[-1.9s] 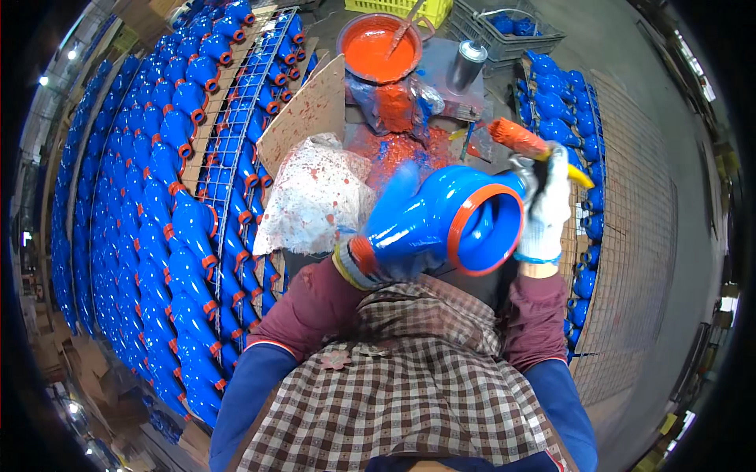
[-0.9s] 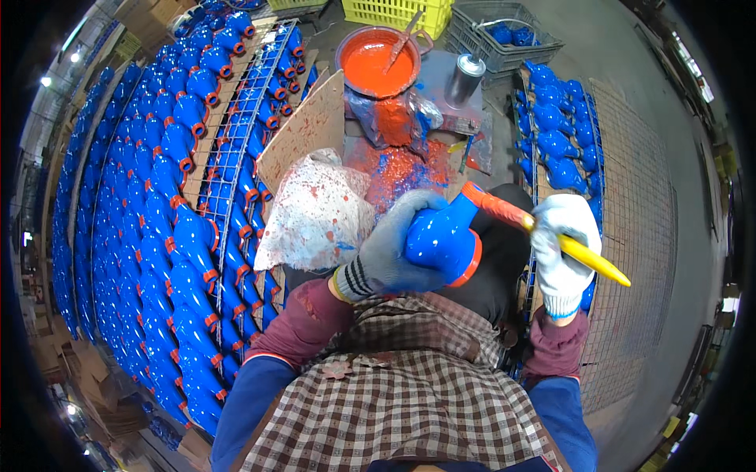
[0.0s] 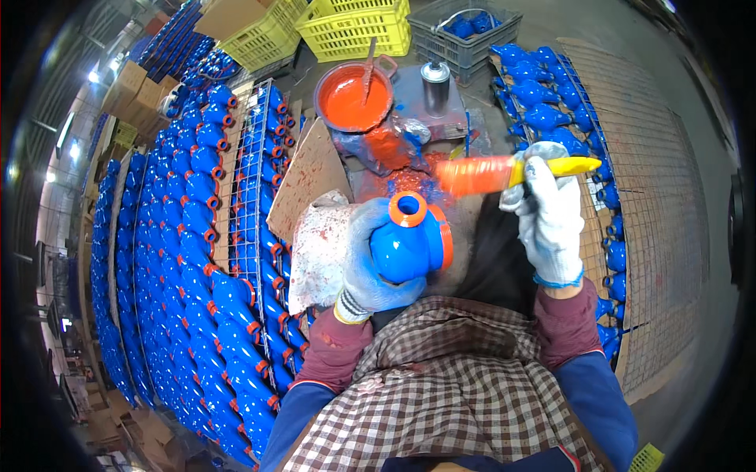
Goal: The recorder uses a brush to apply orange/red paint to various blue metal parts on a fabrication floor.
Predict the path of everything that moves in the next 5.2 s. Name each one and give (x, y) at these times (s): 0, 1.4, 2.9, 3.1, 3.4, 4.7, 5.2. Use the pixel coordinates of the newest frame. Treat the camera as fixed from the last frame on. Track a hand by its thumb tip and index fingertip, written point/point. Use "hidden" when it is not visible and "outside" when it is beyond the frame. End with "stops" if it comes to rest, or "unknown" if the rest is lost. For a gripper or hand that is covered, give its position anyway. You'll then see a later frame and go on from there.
yellow-handled paintbrush: (515, 171) (458, 65) (461, 56) (452, 57) (455, 27) (539, 153) (553, 218)
blue metal valve housing: (409, 242) (353, 141) (369, 149) (350, 152) (317, 155) (232, 252) (227, 250)
metal spray can: (436, 87) (431, 82) (432, 85) (416, 87) (430, 84) stops
left hand: (419, 278)/(391, 210) (305, 145)/(349, 110) (335, 133)/(356, 120) (323, 137)/(346, 119) (291, 145)/(315, 116) (243, 245)/(215, 231) (251, 243)/(219, 244)
right hand: (529, 165)/(527, 153) (424, 82)/(450, 59) (430, 77)/(447, 55) (429, 71)/(448, 52) (460, 36)/(458, 23) (559, 152)/(547, 138) (563, 226)/(556, 212)

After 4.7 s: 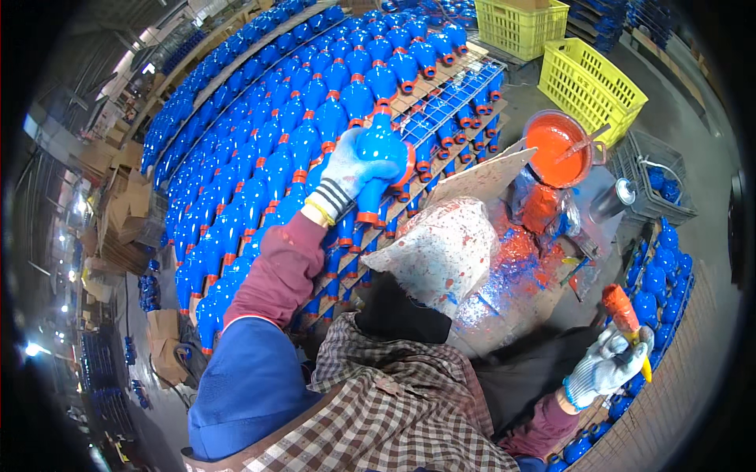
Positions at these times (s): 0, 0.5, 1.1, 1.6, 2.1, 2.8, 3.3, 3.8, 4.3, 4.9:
yellow-handled paintbrush: (632, 333) (595, 383) (529, 448) (525, 442) (597, 458) (611, 251) (572, 189) (608, 266) (609, 304) (573, 355)
blue metal valve housing: (380, 160) (362, 149) (360, 155) stops
blue metal valve housing: hidden hidden (529, 468) (532, 461) (568, 404) (523, 239) (512, 222) (508, 232) (530, 320) (524, 293)
left hand: (392, 164)/(373, 126) (383, 164)/(355, 137) (395, 152)/(389, 123) (465, 310)/(489, 298) (510, 419)/(541, 400) (504, 221)/(534, 227) (491, 204)/(527, 215) (502, 252)/(516, 215) (523, 341)/(540, 296) (511, 272)/(539, 276)
right hand: (642, 347)/(645, 329) (595, 395)/(599, 381) (511, 444)/(522, 444) (511, 452)/(515, 446) (577, 447)/(592, 456) (624, 255)/(615, 242) (570, 183)/(570, 194) (620, 260)/(611, 251) (601, 281)/(608, 284) (555, 363)/(576, 359)

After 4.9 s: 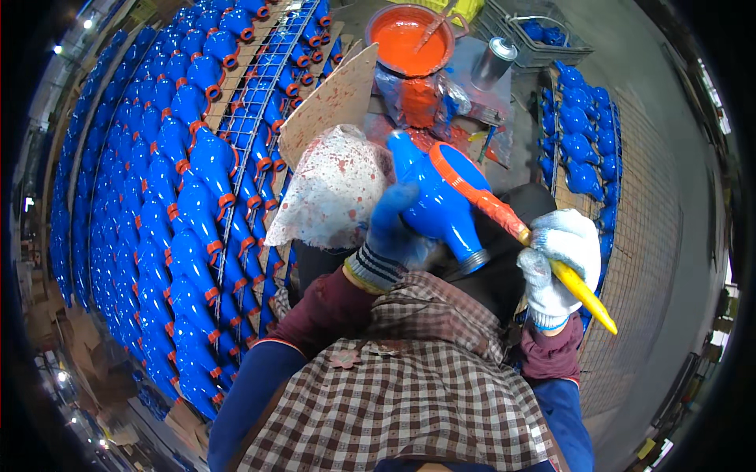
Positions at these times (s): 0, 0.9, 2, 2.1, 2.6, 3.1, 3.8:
yellow-handled paintbrush: (529, 240) (551, 152) (523, 183) (512, 171) (568, 162) (551, 175) (538, 200)
blue metal valve housing: (437, 198) (445, 217) (468, 243) (495, 248) (483, 236) (484, 241) (466, 266)
left hand: (409, 185)/(446, 170) (441, 233)/(449, 179) (398, 207)/(455, 206) (395, 210)/(475, 209) (481, 264)/(491, 200) (468, 254)/(498, 218) (418, 248)/(474, 222)
right hand: (513, 257)/(535, 242) (537, 152)/(539, 139) (520, 194)/(504, 183) (521, 197)/(502, 187) (567, 149)/(568, 143) (539, 180)/(535, 159) (549, 197)/(537, 182)

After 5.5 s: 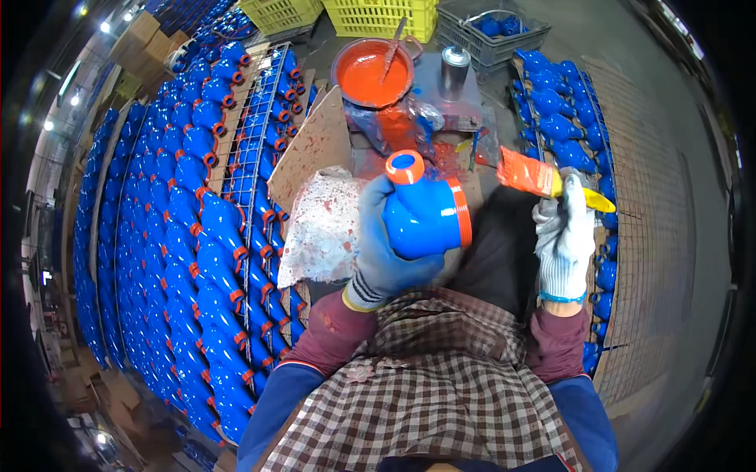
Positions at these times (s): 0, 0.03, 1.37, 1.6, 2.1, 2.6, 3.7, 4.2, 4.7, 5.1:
yellow-handled paintbrush: (555, 184) (556, 186) (594, 226) (570, 227) (563, 212) (569, 237) (586, 333) (597, 260) (514, 151) (483, 56)
blue metal valve housing: (423, 212) (424, 215) (432, 205) (416, 196) (219, 170) hidden hidden (228, 182) stops
blue metal valve housing: hidden hidden hidden hidden hidden hidden (583, 371) (524, 236) (384, 159) (371, 146)
left hand: (438, 252)/(399, 179) (438, 251)/(398, 180) (404, 182)/(430, 183) (385, 178)/(412, 176) (226, 161)/(221, 150) (236, 172)/(214, 172) (409, 258)/(414, 208) (515, 272)/(534, 230) (368, 180)/(380, 142) (327, 147)/(383, 124)
right hand: (569, 180)/(562, 171) (571, 181)/(562, 172) (612, 219)/(601, 213) (585, 226)/(580, 220) (576, 207)/(569, 200) (589, 258)/(581, 238) (568, 334)/(578, 332) (592, 283)/(598, 278) (503, 158)/(505, 142) (446, 65)/(478, 48)

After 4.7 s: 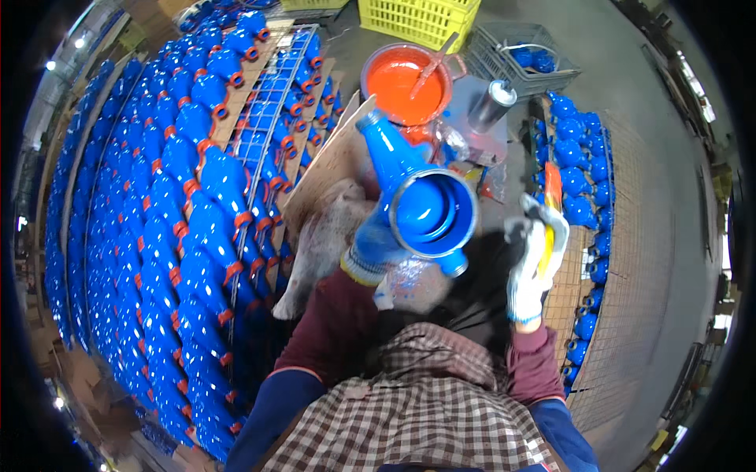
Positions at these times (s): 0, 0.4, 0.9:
yellow-handled paintbrush: (550, 222) (522, 97) (491, 174)
blue metal valve housing: (419, 201) (408, 183) (404, 181)
metal spray can: (491, 106) (492, 104) (461, 197)
left hand: (402, 226)/(414, 177) (359, 175)/(420, 156) (357, 158)/(419, 151)
right hand: (539, 227)/(543, 209) (483, 95)/(518, 87) (458, 244)/(460, 189)

